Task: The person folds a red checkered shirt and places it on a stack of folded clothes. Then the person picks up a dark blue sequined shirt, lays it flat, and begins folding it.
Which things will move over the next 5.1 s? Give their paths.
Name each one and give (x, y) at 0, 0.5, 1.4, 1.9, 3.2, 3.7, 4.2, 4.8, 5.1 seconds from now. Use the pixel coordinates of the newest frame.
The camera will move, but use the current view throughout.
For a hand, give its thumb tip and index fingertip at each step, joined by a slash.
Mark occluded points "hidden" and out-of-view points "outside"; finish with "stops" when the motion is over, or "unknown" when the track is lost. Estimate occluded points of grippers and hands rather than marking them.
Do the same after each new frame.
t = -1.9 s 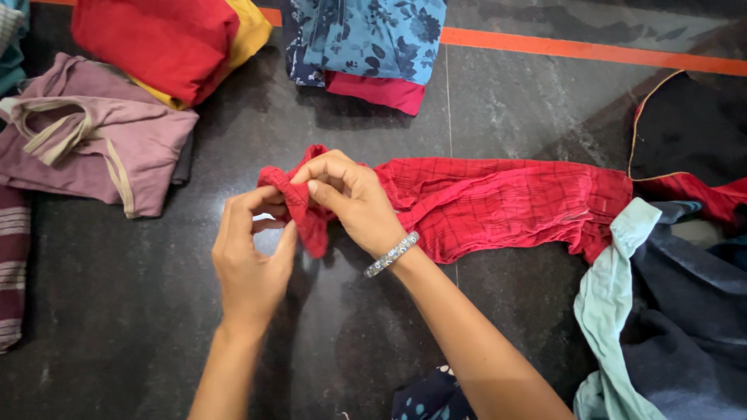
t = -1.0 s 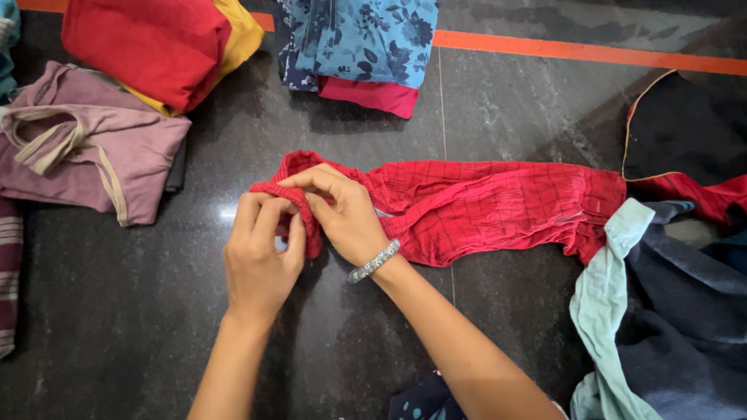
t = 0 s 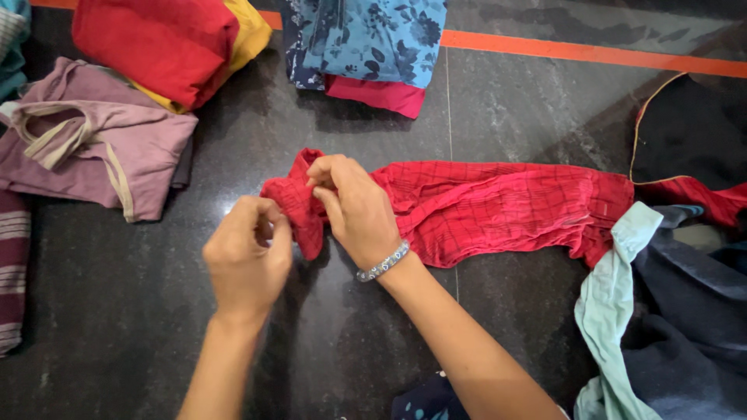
red checkered shirt: (449, 211) (444, 211) (443, 212) (416, 216) (375, 230) (358, 233) (326, 246) (321, 234) (294, 237)
left hand: (278, 212)/(271, 214) (243, 212)/(244, 205) (268, 211)/(233, 166) (181, 213)/(182, 200) (125, 253)/(111, 249) (98, 268)/(91, 266) (79, 272)/(75, 264) (122, 236)/(99, 234) (66, 220)/outside
right hand: (320, 189)/(315, 175) (289, 209)/(275, 195) (293, 205)/(283, 199) (295, 213)/(307, 162) (296, 259)/(274, 252) (286, 284)/(257, 269) (325, 222)/(312, 207) (327, 230)/(327, 198) (299, 236)/(302, 204)

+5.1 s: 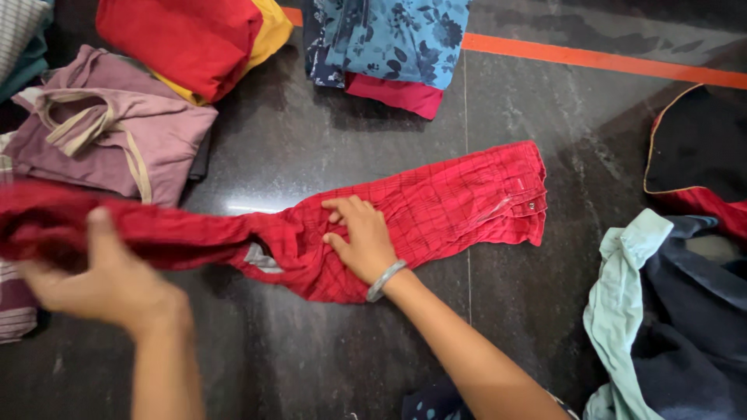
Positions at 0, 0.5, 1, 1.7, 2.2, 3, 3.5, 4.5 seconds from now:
red checkered shirt: (321, 239) (399, 226) (389, 234) (319, 247) (329, 254) (341, 287) (351, 289) (358, 286)
left hand: (102, 213)/(39, 224) (374, 250)/(380, 221) (273, 275)/(285, 259) (202, 275)/(209, 261) (420, 293)/(411, 246) (309, 235)/(293, 216) (276, 238)/(274, 243) (316, 254)/(285, 234)
right hand: (319, 238)/(323, 207) (388, 205)/(378, 175) (406, 224)/(419, 202) (317, 257)/(320, 239) (403, 195)/(370, 209) (402, 283)/(419, 271) (386, 231)/(393, 230) (356, 250)/(374, 213)

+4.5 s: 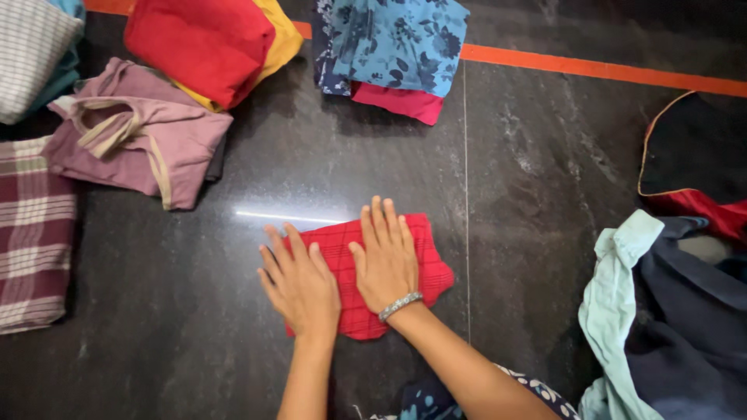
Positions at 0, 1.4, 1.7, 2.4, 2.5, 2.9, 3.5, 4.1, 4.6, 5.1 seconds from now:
red checkered shirt: (356, 274) (448, 168) (502, 127) hidden outside outside hidden outside outside hidden
left hand: (316, 247)/(286, 227) (427, 254)/(423, 201) (388, 206)/(366, 168) (371, 205)/(346, 170) (370, 204)/(346, 170) (370, 203)/(347, 172) (367, 197)/(343, 173) (367, 199)/(345, 175) (369, 201)/(347, 176) (367, 216)/(343, 184)
right hand: (354, 242)/(372, 207) (407, 197)/(401, 195) (444, 192)/(446, 169) (394, 66)/outside (371, 114)/(359, 66) (373, 104)/(370, 57) (395, 80)/(469, 19) outside (431, 35)/outside (519, 163)/(547, 110)

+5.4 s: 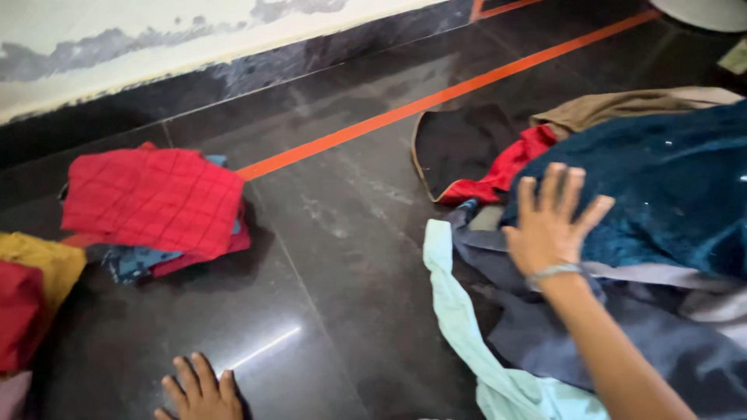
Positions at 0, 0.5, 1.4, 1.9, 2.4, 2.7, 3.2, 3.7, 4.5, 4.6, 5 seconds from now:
dark blue sequined shirt: (648, 187) (697, 190) (681, 268) (306, 366) (284, 389) (285, 379) (289, 369) (282, 369) (274, 374) (272, 373) (272, 380)
left hand: (229, 365)/(196, 351) (262, 401)/(251, 376) (323, 369)/(280, 298) outside outside outside/(247, 382) outside/(254, 380) outside/(247, 386) outside outside outside
right hand: (508, 233)/(531, 180) (545, 254)/(567, 222) (342, 366)/(345, 335) (289, 378)/(290, 361) (314, 310)/(319, 295) (309, 295)/(303, 285) (284, 350)/(272, 329) (305, 293)/(307, 279) (325, 345)/(327, 280) (326, 347)/(326, 286) (276, 339)/(293, 301)

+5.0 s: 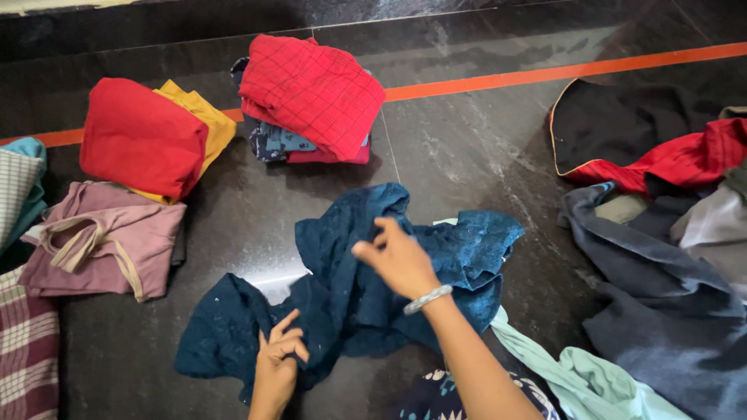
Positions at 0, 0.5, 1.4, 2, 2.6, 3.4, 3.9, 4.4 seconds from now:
dark blue sequined shirt: (350, 289) (348, 286) (338, 289) (326, 298) (323, 303) (307, 288) (298, 298) (302, 291)
left hand: (292, 362)/(306, 358) (322, 342)/(316, 314) (293, 337)/(267, 311) (288, 336)/(246, 298) (320, 292)/(301, 242) (264, 280)/(228, 255) (240, 253)/(212, 217) (259, 373)/(240, 318)
right hand: (364, 252)/(381, 226) (458, 191)/(454, 188) (365, 264)/(363, 239) (370, 227)/(360, 213) (347, 298)/(343, 248) (363, 285)/(357, 241) (379, 252)/(380, 221) (366, 330)/(364, 279)

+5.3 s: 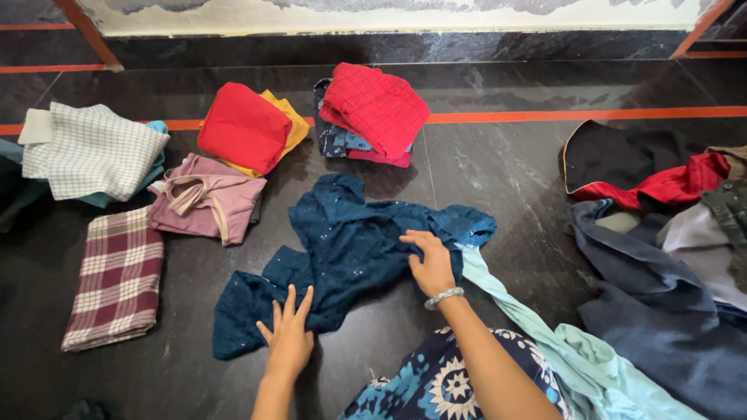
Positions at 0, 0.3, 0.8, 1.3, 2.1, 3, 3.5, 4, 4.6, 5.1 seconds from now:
dark blue sequined shirt: (348, 257) (348, 255) (342, 249) (345, 257) (336, 262) (332, 277) (356, 276) (353, 273) (344, 272) (345, 259)
mint green shirt: (568, 354) (568, 354) (568, 354) (608, 310) (598, 316) stops
left hand: (308, 335)/(310, 288) (295, 318)/(302, 299) (254, 285)/(261, 264) (267, 294)/(275, 279) (240, 293)/(247, 280) (245, 316)/(256, 285) (256, 313)/(248, 290) (263, 307)/(252, 290) (236, 281)/(234, 265) (243, 258)/(239, 236)
right hand: (413, 258)/(404, 240) (400, 264)/(403, 248) (410, 252)/(411, 243) (529, 255)/(587, 254) (404, 266)/(413, 261) (364, 300)/(359, 280) (461, 247)/(456, 226) (380, 274)/(378, 266) (411, 244)/(408, 231) (410, 249)/(413, 209)

